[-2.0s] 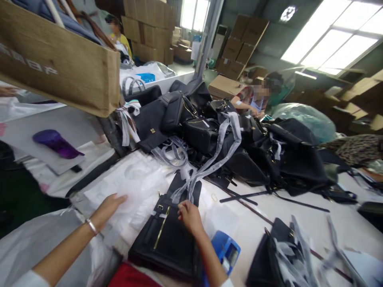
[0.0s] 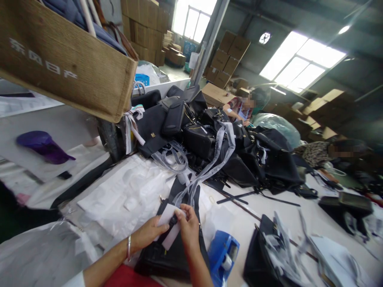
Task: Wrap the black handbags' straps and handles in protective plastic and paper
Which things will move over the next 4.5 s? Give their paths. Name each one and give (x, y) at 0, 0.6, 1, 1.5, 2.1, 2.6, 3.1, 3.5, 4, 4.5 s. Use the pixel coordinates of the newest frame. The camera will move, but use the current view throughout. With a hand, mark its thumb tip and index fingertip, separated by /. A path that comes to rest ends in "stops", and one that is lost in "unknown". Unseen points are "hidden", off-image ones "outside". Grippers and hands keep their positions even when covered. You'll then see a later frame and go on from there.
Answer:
white wrapping paper sheet: (171, 223) (172, 223) (171, 226) (174, 227) (172, 224) (172, 225) (174, 220) (175, 228) (179, 221) (178, 226)
left hand: (171, 226)/(176, 222) (173, 227)/(180, 222) (175, 219)/(179, 216) (178, 217)/(182, 212) (179, 215)/(180, 226) (180, 214)/(182, 226) (182, 222)/(183, 220) (183, 229)/(184, 235) (185, 225)/(185, 223) (184, 226)/(186, 225)
right hand: (180, 211)/(180, 207) (182, 212)/(180, 213) (181, 212)/(179, 213) (187, 212)/(184, 210) (181, 216)/(176, 214) (181, 216)/(180, 216) (180, 218)/(183, 220) (182, 224)/(182, 224) (183, 229)/(181, 220) (185, 224)/(186, 228)

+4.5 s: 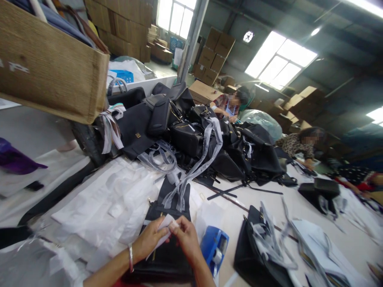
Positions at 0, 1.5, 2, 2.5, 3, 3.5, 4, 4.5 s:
black handbag with gold zipper: (166, 246) (168, 237) stops
white wrapping paper sheet: (165, 228) (177, 242) (175, 240) (174, 239) (173, 237) (172, 233) (169, 236) (170, 236)
left hand: (171, 228)/(174, 226) (186, 239)/(181, 236) (185, 239)/(180, 236) (184, 237)/(179, 233) (183, 234)/(178, 232) (181, 230)/(177, 231) stops
right hand: (172, 225)/(174, 229) (192, 247)/(190, 249) (221, 286)/outside outside outside outside outside outside

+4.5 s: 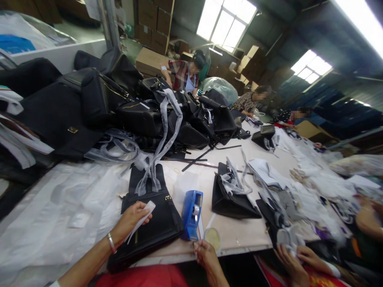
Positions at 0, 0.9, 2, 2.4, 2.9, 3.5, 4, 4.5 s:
white wrapping paper sheet: (143, 216) (141, 218) (128, 216) (133, 214) (133, 217) (129, 214) (131, 215) (145, 211)
left hand: (150, 208)/(150, 210) (150, 209)/(148, 211) (139, 200)/(143, 201) (141, 198)/(147, 194) (136, 207)/(145, 209) (130, 209)/(138, 205) (138, 210)/(139, 210) (148, 219)/(149, 211)
right hand: (194, 242)/(198, 248) (169, 230)/(168, 233) (141, 199)/(138, 198) (151, 196)/(150, 191) (144, 196)/(143, 199) (132, 217)/(132, 211) (130, 235)/(137, 209) (143, 210)/(147, 210)

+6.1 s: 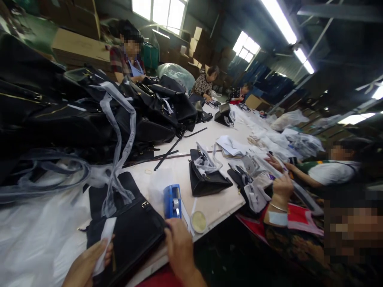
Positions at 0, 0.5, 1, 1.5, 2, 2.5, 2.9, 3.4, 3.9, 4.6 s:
black handbag with gold zipper: (124, 226) (124, 226) (124, 226) (124, 226) (124, 226) (124, 226) (124, 226) (121, 232) (127, 222) (123, 188)
white wrapping paper sheet: (105, 242) (107, 242) (106, 243) (114, 240) (118, 240) (119, 238) (106, 246) (107, 251) (93, 251) (93, 251)
left hand: (113, 241)/(113, 238) (113, 243)/(114, 247) (116, 243)/(115, 247) (111, 237)/(112, 247) (108, 240)/(112, 239) (111, 234)/(111, 239) (97, 235)/(102, 240) (102, 231)/(108, 240) (102, 219)/(95, 224) unknown
right hand: (167, 238)/(163, 227) (182, 226)/(182, 230) (181, 236)/(183, 240) (174, 239)/(174, 242) (113, 240)/(107, 248) (119, 236)/(113, 220) (100, 237)/(105, 216) (136, 210)/(129, 204) (171, 171)/(171, 164) (168, 171)/(166, 173)

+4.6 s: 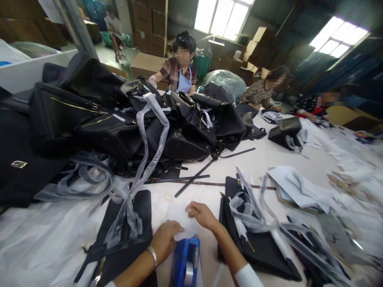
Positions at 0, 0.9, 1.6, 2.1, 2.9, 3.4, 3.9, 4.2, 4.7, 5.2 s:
black handbag with gold zipper: (120, 247) (120, 247) (120, 247) (120, 247) outside outside outside outside outside outside
white wrapping paper sheet: (183, 219) (182, 219) (187, 216) (197, 215) outside outside outside outside outside (141, 284)
right hand: (189, 213)/(186, 214) (179, 207)/(178, 206) (205, 202)/(204, 203) (208, 206)/(206, 201) (137, 283)/(146, 273) outside/(130, 284) unknown

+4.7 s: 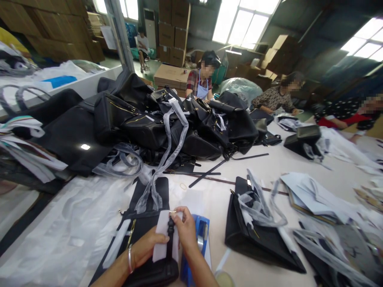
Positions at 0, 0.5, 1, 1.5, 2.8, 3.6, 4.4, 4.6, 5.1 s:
white wrapping paper sheet: (165, 236) (168, 232) (172, 232) (172, 233) (181, 232) (186, 235) (174, 245) (171, 245) (170, 246)
left hand: (170, 238)/(178, 221) (175, 220)/(178, 215) (177, 222)/(180, 217) (177, 226)/(181, 220) (185, 233)/(188, 230) (180, 237)/(189, 230) (185, 234)/(182, 228) (179, 235)/(178, 230) (178, 237)/(178, 231)
right hand: (175, 214)/(176, 212) (178, 213)/(180, 206) (180, 221)/(177, 213) (177, 215)/(176, 223) (190, 228)/(187, 227) (192, 224)/(193, 226) (205, 242)/(202, 241) (202, 277)/(199, 283) outside

